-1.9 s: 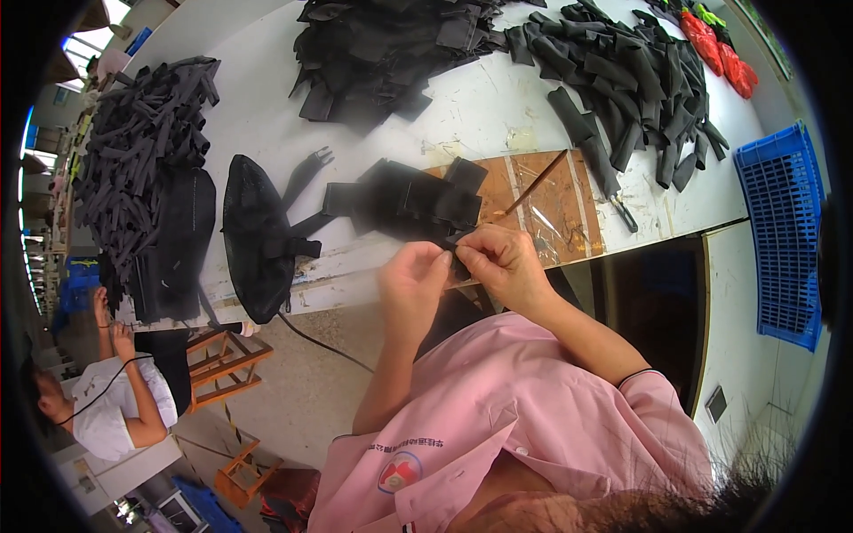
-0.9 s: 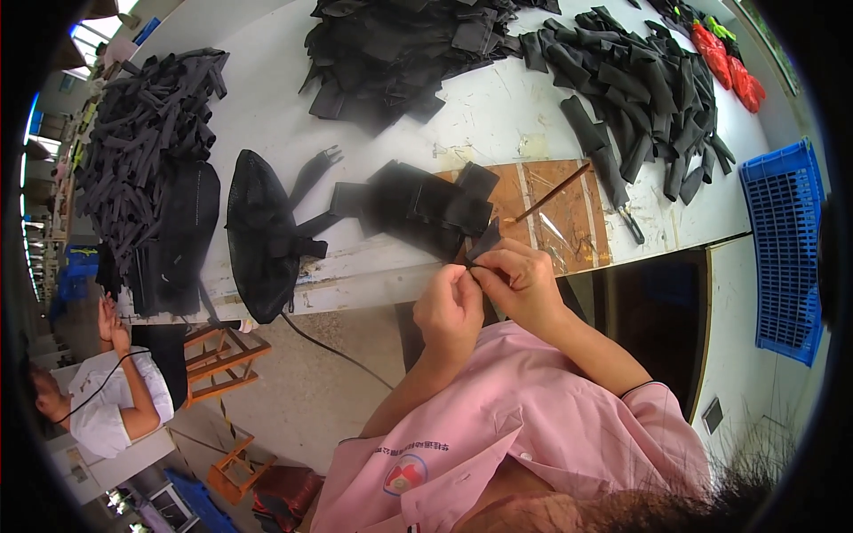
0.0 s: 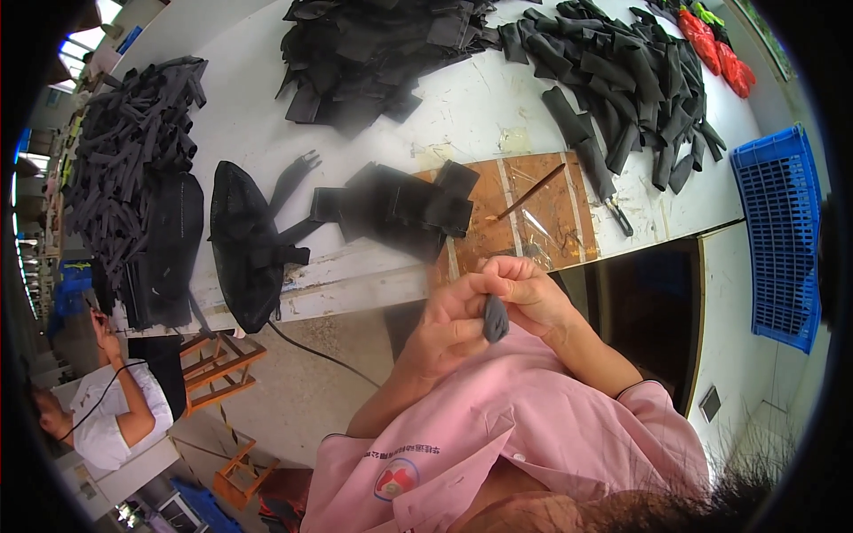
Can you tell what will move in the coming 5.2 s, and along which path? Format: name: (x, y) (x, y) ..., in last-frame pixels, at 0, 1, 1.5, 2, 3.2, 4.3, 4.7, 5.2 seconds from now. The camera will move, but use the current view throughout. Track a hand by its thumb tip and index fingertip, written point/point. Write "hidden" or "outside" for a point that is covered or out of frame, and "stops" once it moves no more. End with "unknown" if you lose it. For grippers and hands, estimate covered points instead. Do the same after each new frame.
black fabric sleeve: (494, 317) (513, 190) (514, 195) (524, 195) (490, 189) (425, 148) stops
black fabric sleeve: hidden hidden hidden hidden hidden (473, 259) (500, 277) (508, 250)
left hand: (484, 326)/(498, 287) (495, 170)/(491, 147) (502, 198)/(506, 190) (542, 203)/(538, 194) (457, 160)/(461, 157) (425, 262)/(427, 246) (474, 263)/(474, 251) (507, 261)/(505, 253)
right hand: (490, 271)/(489, 277) (522, 165)/(517, 185) (514, 216)/(533, 210) (515, 217)/(519, 218) (527, 200)/(531, 203) (479, 264)/(486, 245) (508, 269)/(507, 256) (509, 272)/(518, 248)

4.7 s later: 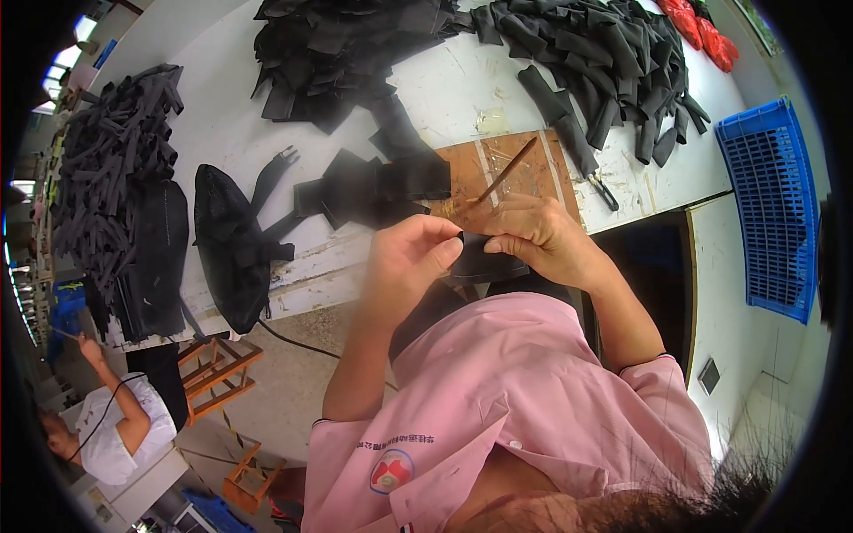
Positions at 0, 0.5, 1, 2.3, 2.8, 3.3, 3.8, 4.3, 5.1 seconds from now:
black fabric sleeve: (482, 257) (490, 230) (487, 220) (485, 266) (452, 271) (433, 268) (464, 236) (480, 226) (497, 218)
black thread snips: (602, 192) (602, 192) (602, 192) (596, 188) (499, 229) (458, 211) (601, 183) (611, 179) (611, 179)
left hand: (455, 244)/(455, 233) (489, 240)/(486, 232) (496, 238)/(481, 224) (461, 274)/(467, 264) (415, 293)/(420, 275) (394, 290)/(395, 278) (429, 261)/(428, 247) (470, 249)/(467, 244) (465, 234)/(465, 225)
right hand: (490, 249)/(489, 236) (491, 252)/(499, 227) (511, 234)/(511, 221) (605, 203)/(606, 193) (513, 247)/(518, 213) (478, 234)/(476, 202) (595, 184)/(608, 168) (493, 262)/(503, 242) (499, 238)/(496, 249)

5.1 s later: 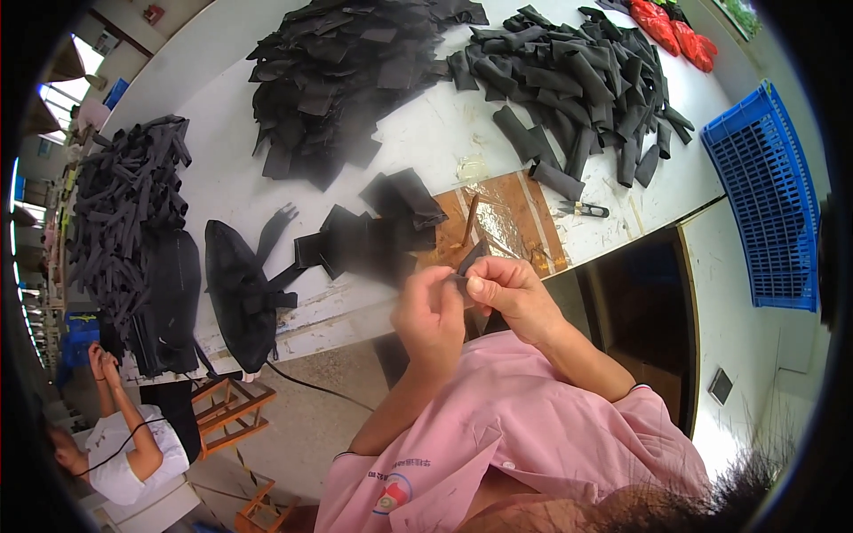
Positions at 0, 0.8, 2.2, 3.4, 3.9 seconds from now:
black fabric sleeve: (471, 261) (477, 209) (463, 225) (458, 213) (482, 212)
left hand: (444, 278)/(442, 270) (455, 238)/(446, 233) (440, 217)/(447, 205) (480, 208)/(479, 194) (483, 213)/(478, 194)
right hand: (472, 280)/(471, 290) (484, 243)/(498, 240) (472, 205)/(477, 229) (469, 238)/(477, 229) (471, 239)/(483, 232)

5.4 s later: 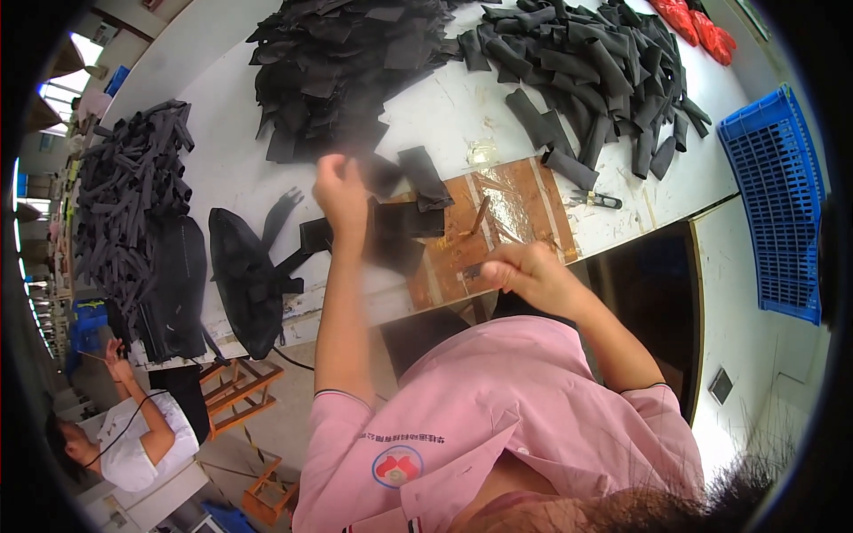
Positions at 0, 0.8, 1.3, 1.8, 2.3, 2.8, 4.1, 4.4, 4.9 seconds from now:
black fabric sleeve: (473, 272) (461, 238) (469, 249) (480, 255) (452, 257) (451, 261) (478, 280) (476, 258) (474, 261)
left hand: (351, 166)/(340, 163) (430, 262)/(424, 256) (458, 267)/(453, 260) (455, 270)/(456, 266) (460, 274)/(459, 276) (454, 277)/(452, 276) (463, 290)/(453, 258) (475, 269)/(472, 242) (454, 263)/(440, 244)
right hand: (486, 264)/(491, 275) (458, 257)/(474, 256) (477, 273)/(487, 269) unknown

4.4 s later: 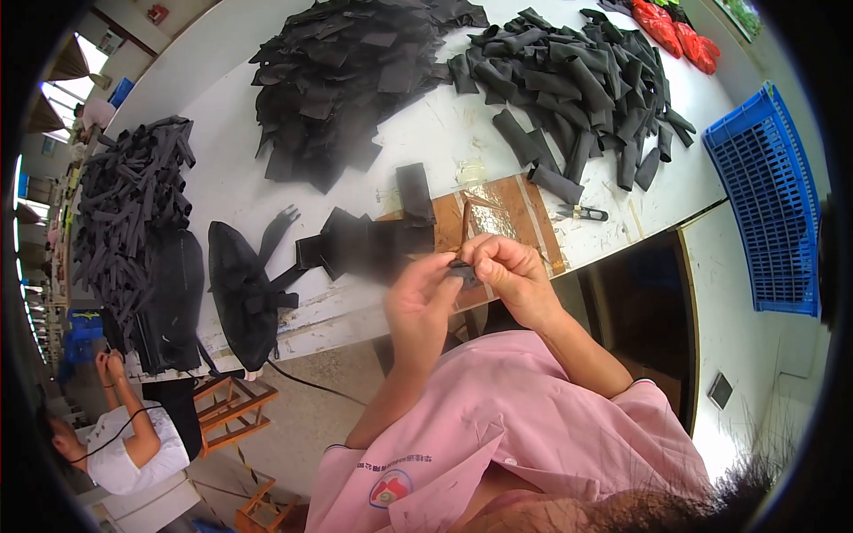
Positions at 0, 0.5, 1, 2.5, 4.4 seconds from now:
black fabric sleeve: (461, 272) (459, 275) (469, 265) (460, 228) (471, 223)
left hand: (461, 282)/(458, 257) (441, 277)/(427, 259) (468, 270)/(454, 251) (443, 217)/(434, 194) (488, 224)/(482, 214)
right hand: (477, 264)/(479, 274) (466, 263)/(471, 263) (476, 268)/(491, 261) (467, 205)/(470, 222) (464, 248)/(469, 248)

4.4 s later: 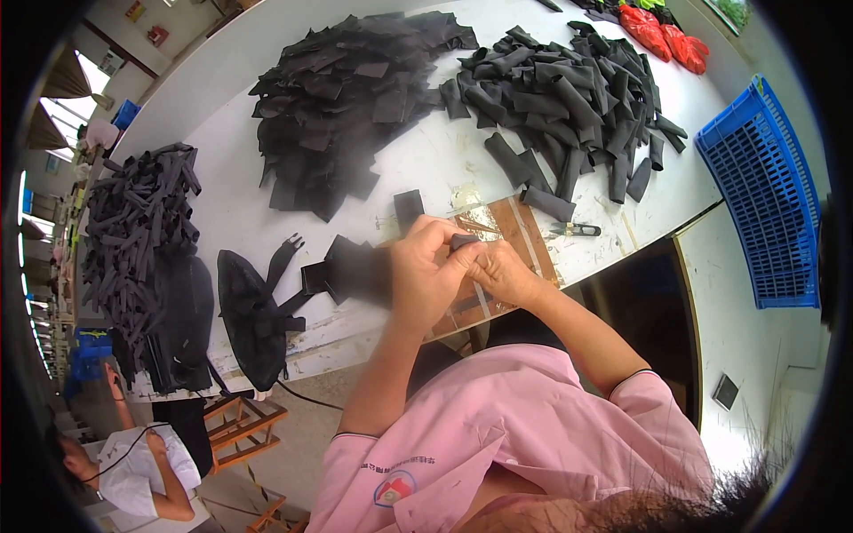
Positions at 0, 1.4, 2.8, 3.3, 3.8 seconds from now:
black fabric sleeve: (464, 243) (406, 208) hidden hidden hidden
left hand: (478, 243)/(472, 234) (400, 215)/(384, 213) (423, 299)/(424, 297) (422, 300)/(412, 295) (423, 305)/(415, 291)
right hand: (458, 266)/(465, 265) (505, 202)/(490, 229) (437, 320)/(443, 290) (443, 295)/(436, 279) (439, 300)/(440, 302)

